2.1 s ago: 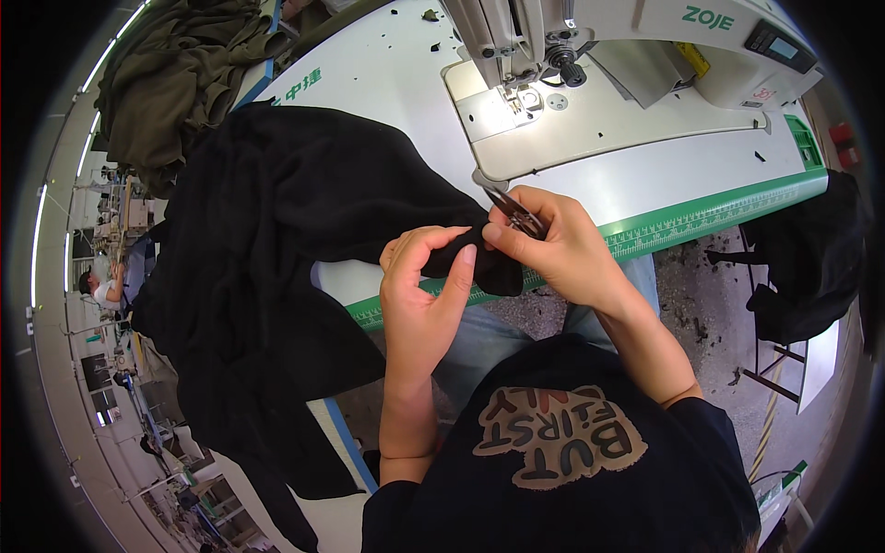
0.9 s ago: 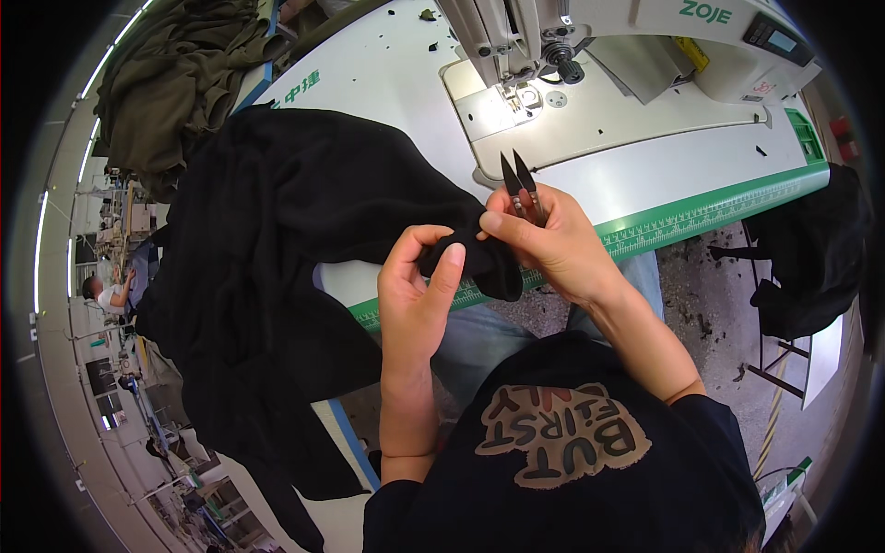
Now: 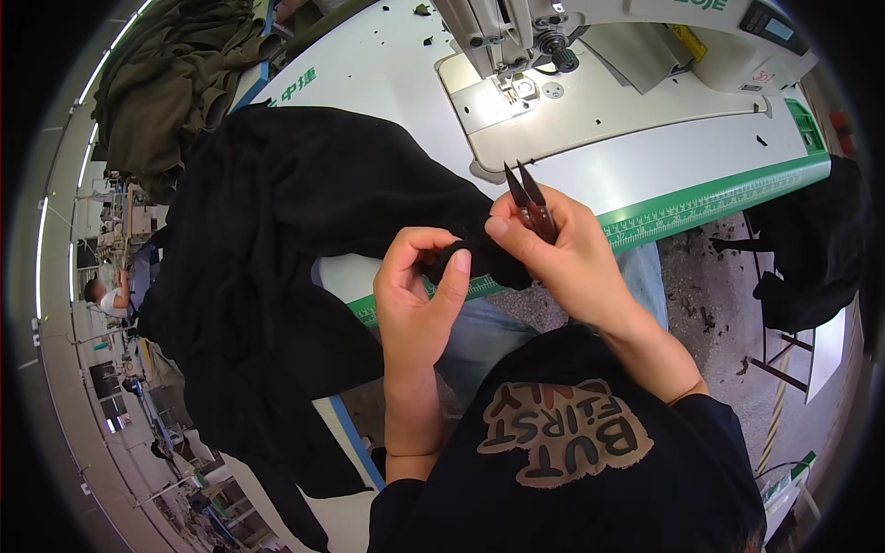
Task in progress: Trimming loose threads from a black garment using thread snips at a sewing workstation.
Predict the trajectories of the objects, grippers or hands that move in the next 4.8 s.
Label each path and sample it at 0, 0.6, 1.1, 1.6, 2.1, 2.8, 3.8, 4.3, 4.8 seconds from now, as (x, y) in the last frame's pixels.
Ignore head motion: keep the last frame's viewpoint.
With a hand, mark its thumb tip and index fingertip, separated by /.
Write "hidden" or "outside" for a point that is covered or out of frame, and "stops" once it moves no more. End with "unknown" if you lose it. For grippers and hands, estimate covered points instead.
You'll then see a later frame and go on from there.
black garment: (267, 254) (271, 249) (277, 242) (278, 244) (278, 247) (274, 246) (280, 242) (284, 239) (297, 243)
thread snips: (531, 203) (504, 206) (500, 271) (505, 272) (504, 271) (495, 260) (544, 227) (567, 225) (568, 200)
left hand: (462, 253)/(450, 242) (447, 265)/(439, 245) (450, 252)/(443, 234) (450, 253)/(445, 232) (450, 255)/(445, 235) (454, 252)/(459, 236) (482, 242)/(472, 221) (507, 233)/(498, 213) (498, 253)/(501, 246)
right hand: (490, 224)/(499, 221) (477, 220)/(483, 236) (509, 259)/(485, 293) (510, 256)/(486, 292) (509, 254)/(482, 285) (503, 258)/(487, 277) (519, 250)/(511, 232) (549, 223)/(548, 211) (541, 220)/(549, 241)

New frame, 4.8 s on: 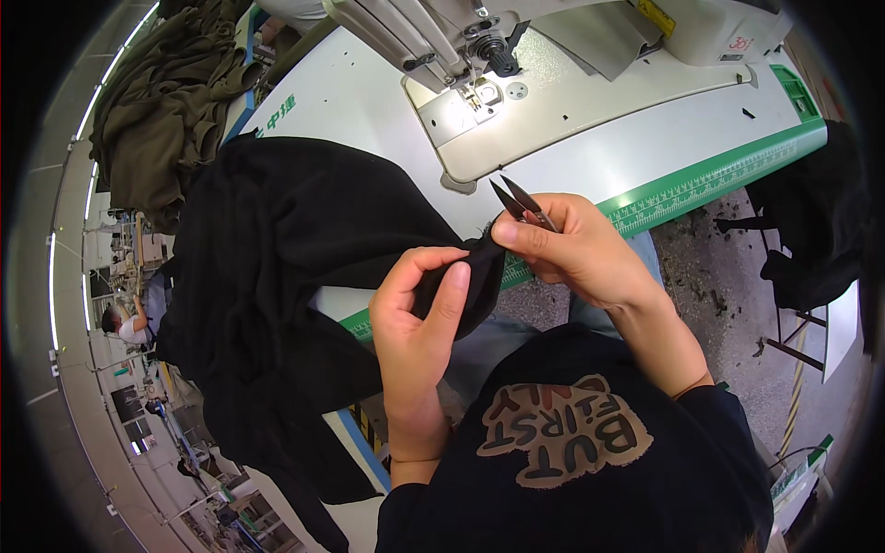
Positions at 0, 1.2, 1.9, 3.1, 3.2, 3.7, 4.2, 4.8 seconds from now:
thread snips: (526, 206) (517, 253) (516, 255) (520, 335) (522, 277) (520, 219) (537, 203) (540, 211)
left hand: (460, 266)/(463, 259) (450, 251)/(453, 248) (451, 250)/(455, 253) (411, 229)/(426, 236) (426, 238)/(438, 238) (440, 240)/(441, 232) (456, 238)/(450, 246) (434, 235)/(437, 242)
right hand: (498, 231)/(511, 249) (510, 262)/(514, 276) (503, 253)/(493, 233) (473, 357)/(477, 330) (463, 302)/(478, 273) (477, 260)/(484, 230) (491, 238)/(498, 232) (488, 238)/(497, 226)

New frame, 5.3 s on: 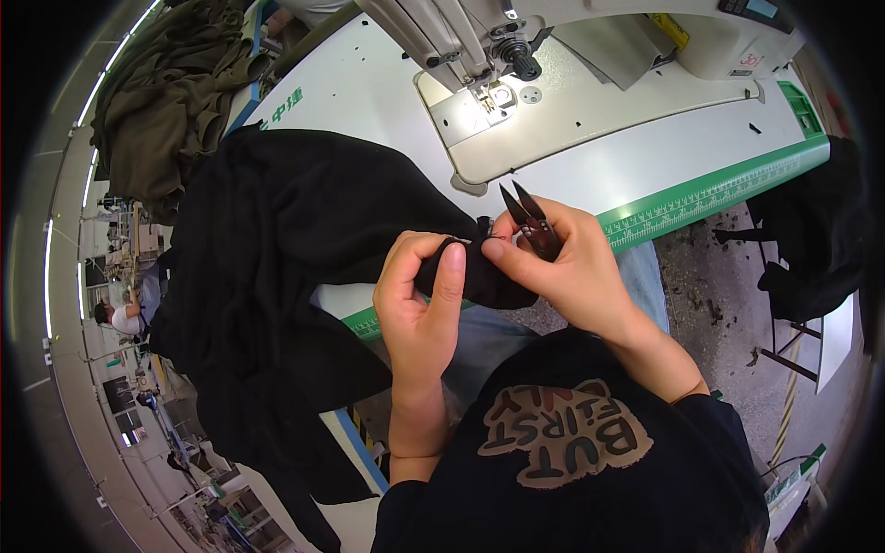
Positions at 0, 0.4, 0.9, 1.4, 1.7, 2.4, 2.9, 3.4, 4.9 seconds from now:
thread snips: (530, 221) (525, 208) (531, 218) (526, 219) (538, 228) (525, 250) (514, 253) (497, 281) (517, 200)
left hand: (458, 249)/(455, 247) (465, 247)/(459, 246) (470, 243)/(465, 247) (461, 247)/(461, 250) (445, 243)/(451, 251) (442, 251)/(448, 254) (448, 247)/(448, 264) (455, 237)/(459, 259) (458, 261)/(444, 250)
right hand: (493, 250)/(507, 244) (501, 241)/(507, 246) (496, 241)/(499, 251) (500, 239)/(485, 246) (493, 277)/(505, 253) (489, 267)/(492, 250) (488, 273)/(500, 262) (490, 277)/(491, 260) (490, 230)/(502, 240)

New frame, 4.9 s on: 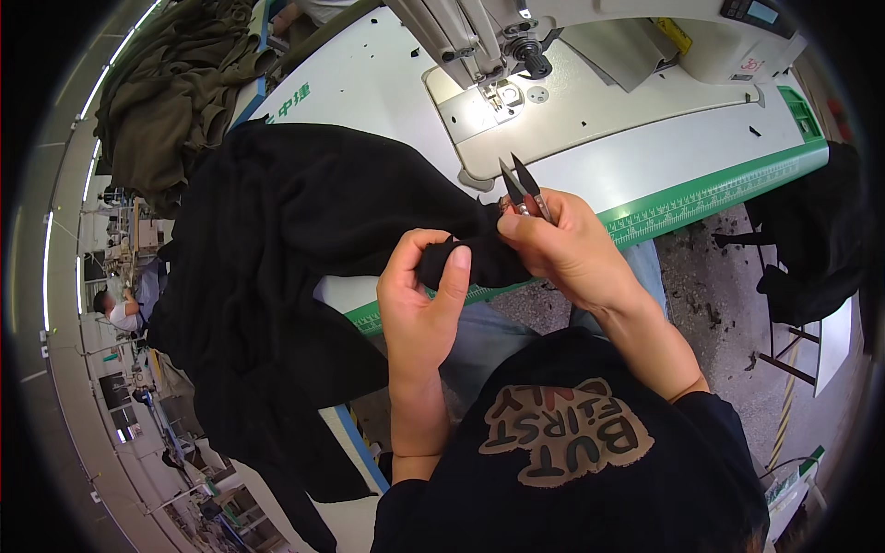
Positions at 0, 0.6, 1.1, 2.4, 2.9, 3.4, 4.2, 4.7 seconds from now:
thread snips: (526, 194) (537, 209) (528, 222) (583, 194) (570, 257) (548, 268) (536, 201) (571, 226)
left hand: (466, 252)/(452, 242) (460, 245)/(456, 235) (473, 248)/(467, 234) (487, 275)/(484, 257) (488, 291)/(486, 271) (491, 299)/(482, 277) (449, 273)/(466, 262) (438, 265)/(466, 246)
right hand: (499, 222)/(510, 233) (495, 242)/(500, 231) (495, 251)/(493, 226) (539, 218)/(533, 217) (537, 271)/(523, 255) (525, 273)/(517, 259) (521, 217)/(497, 229) (532, 236)/(518, 223)

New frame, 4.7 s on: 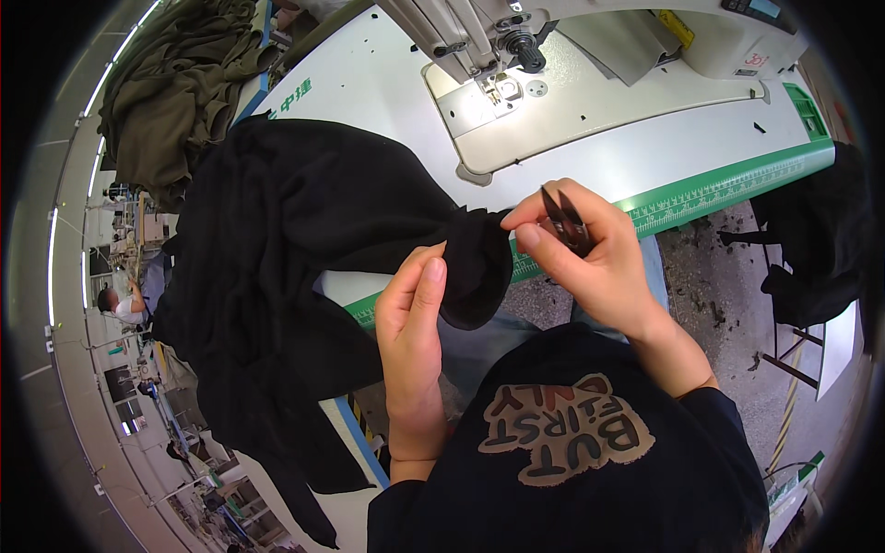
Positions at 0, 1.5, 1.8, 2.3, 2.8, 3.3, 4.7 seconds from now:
thread snips: (567, 221) (524, 206) (535, 192) (487, 215) (507, 297) (564, 253) (566, 182)
left hand: (433, 258)/(463, 240) (472, 260)/(461, 245) (446, 261)/(451, 248) (469, 267)/(460, 245) (439, 245)/(437, 208) (455, 233)/(464, 200) (426, 228)/(433, 213)
right hand: (527, 231)/(513, 217) (474, 220)/(472, 228) (484, 212)/(473, 215) (460, 245)/(464, 227) (505, 280)/(501, 258) (532, 265)/(516, 243) (539, 205)/(542, 212)

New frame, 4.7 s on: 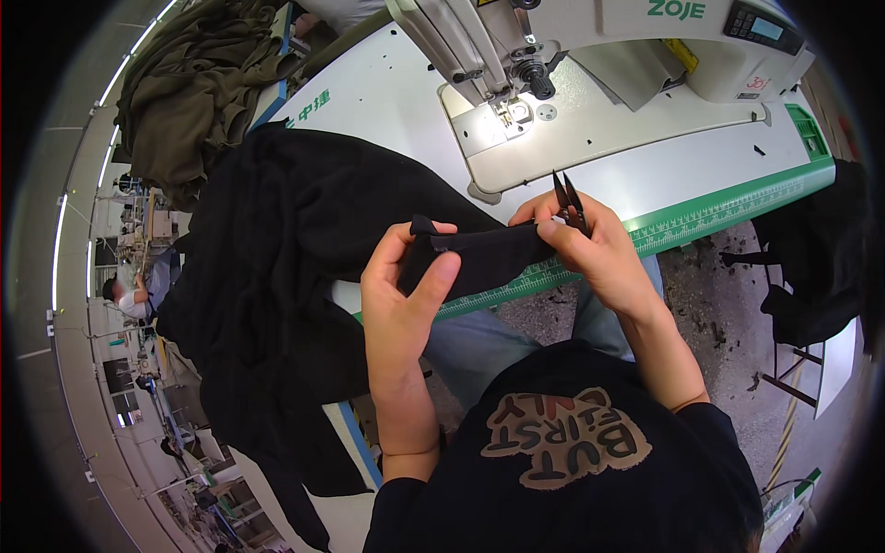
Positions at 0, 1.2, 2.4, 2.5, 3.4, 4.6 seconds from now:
black garment: (282, 265) (268, 273) (285, 262) (275, 260) (251, 346) (250, 375)
thread snips: (570, 205) (573, 196) (574, 196) (568, 190) (506, 204) (368, 300)
left hand: (438, 243)/(445, 229) (469, 239)/(453, 242) (447, 232)/(453, 222) (454, 231)/(458, 219) (447, 250)/(439, 235) (368, 305)/(354, 296)
right hand: (543, 225)/(547, 232) (544, 215)/(547, 218) (546, 216)/(547, 220) (542, 213)/(544, 214) (483, 220)/(483, 214) (372, 300)/(361, 294)

